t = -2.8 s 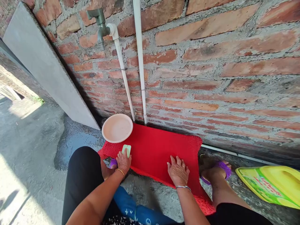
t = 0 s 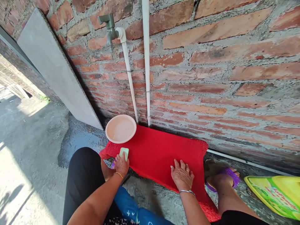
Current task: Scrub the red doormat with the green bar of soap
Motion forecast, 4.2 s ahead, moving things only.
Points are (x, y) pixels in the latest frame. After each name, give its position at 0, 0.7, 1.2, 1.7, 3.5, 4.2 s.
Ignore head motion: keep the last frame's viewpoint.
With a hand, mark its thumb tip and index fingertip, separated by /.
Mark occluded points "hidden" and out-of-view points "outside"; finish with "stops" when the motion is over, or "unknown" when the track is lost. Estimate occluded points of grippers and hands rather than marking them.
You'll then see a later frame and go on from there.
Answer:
green bar of soap: (124, 154) (145, 165) (154, 179) (153, 183) (205, 185) (183, 166)
left hand: (125, 158)/(121, 152) (144, 174)/(142, 163) (149, 187)/(153, 178) unknown
right hand: (174, 165)/(174, 160) (174, 166)/(174, 161) (155, 164)/(151, 162) (150, 192)/(148, 178) (193, 182)/(205, 186) (177, 169)/(188, 169)

